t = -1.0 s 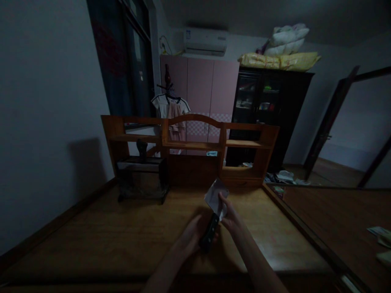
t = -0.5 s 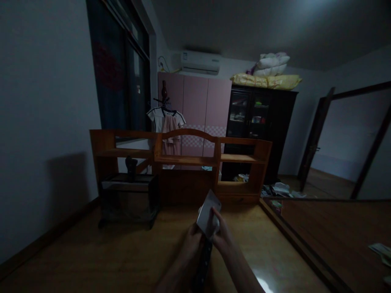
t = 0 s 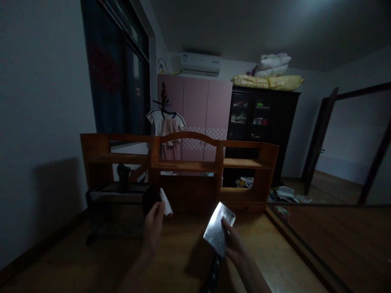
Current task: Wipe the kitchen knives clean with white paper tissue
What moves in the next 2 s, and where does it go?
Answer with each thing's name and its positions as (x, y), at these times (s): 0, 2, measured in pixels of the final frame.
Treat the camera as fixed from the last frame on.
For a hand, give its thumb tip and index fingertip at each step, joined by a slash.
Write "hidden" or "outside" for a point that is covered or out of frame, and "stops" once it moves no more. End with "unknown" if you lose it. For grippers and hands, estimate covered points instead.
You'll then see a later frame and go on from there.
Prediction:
steel cleaver with black handle: (218, 243) (211, 254)
white paper tissue: (166, 203) (204, 239)
left hand: (167, 204)/(169, 208) (208, 260)/(211, 237)
right hand: (221, 218)/(215, 222) (216, 219)/(207, 224)

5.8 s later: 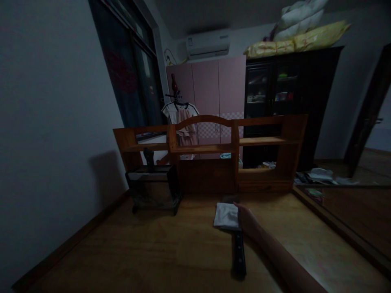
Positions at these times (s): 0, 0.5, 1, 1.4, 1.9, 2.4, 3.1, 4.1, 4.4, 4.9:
steel cleaver with black handle: (234, 231) (235, 230) (236, 227) (236, 223) (236, 226) (237, 227) (237, 225) (237, 224) (237, 227) (236, 222)
white paper tissue: (226, 216) (226, 216) (228, 211) (234, 214) (233, 205) (234, 203) (242, 210) (237, 195) (241, 205) (230, 192)
right hand: (233, 204)/(226, 206) (234, 203)/(226, 205) (243, 196)/(231, 205) (243, 198)/(234, 208) (247, 197)/(235, 205) (248, 197)/(234, 201) (254, 197)/(238, 201) (252, 196)/(237, 194) stops

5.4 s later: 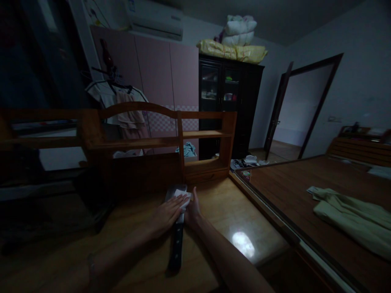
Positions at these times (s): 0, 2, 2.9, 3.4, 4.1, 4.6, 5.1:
white paper tissue: (182, 199) (185, 199) (182, 187) (172, 189) (179, 196) (179, 212) (174, 198)
left hand: (182, 210)/(190, 199) (190, 208)/(194, 198) (186, 193)/(189, 184) (173, 197)/(176, 186) (182, 201)/(187, 194) (178, 222)/(187, 208) (176, 205)/(180, 193)

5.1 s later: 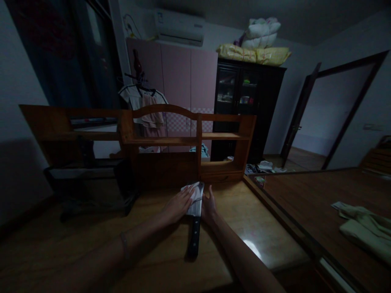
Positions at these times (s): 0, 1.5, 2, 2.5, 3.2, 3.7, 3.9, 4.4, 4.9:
white paper tissue: (191, 193) (185, 216) (195, 214) (197, 210) (193, 194) (193, 187) (194, 187) (197, 186) (197, 199)
left hand: (193, 200)/(197, 189) (180, 224)/(192, 214) (190, 219)/(203, 212) (194, 218)/(207, 212) (191, 199)/(199, 192) (194, 191)/(200, 184) (196, 190)/(201, 184) (200, 188)/(204, 182) (196, 204)/(205, 197)

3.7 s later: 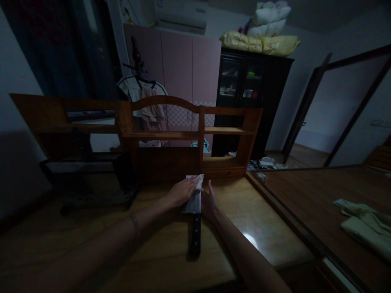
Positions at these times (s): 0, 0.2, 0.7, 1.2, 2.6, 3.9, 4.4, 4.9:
white paper tissue: (195, 183) (196, 183) (199, 182) (199, 195) (193, 189) (188, 190) (188, 193) (188, 194)
left hand: (196, 187)/(202, 180) (198, 186)/(203, 180) (202, 184)/(207, 178) (199, 201)/(208, 193) (192, 192)/(198, 185) (188, 193)/(193, 186) (187, 197)/(191, 189) (185, 198)/(190, 191)

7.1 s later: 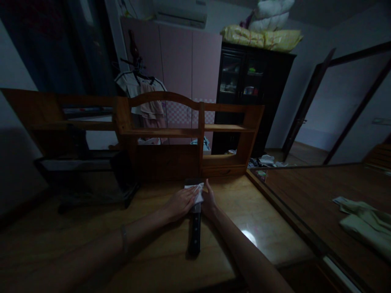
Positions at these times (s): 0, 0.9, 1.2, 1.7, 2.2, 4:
white paper tissue: (195, 194) (193, 202) (186, 208) (178, 216) (184, 216) (182, 218)
left hand: (196, 199)/(203, 190) (191, 209)/(201, 199) (182, 214)/(192, 203) (172, 221)/(182, 209) (179, 222)/(191, 210) (177, 224)/(191, 214)

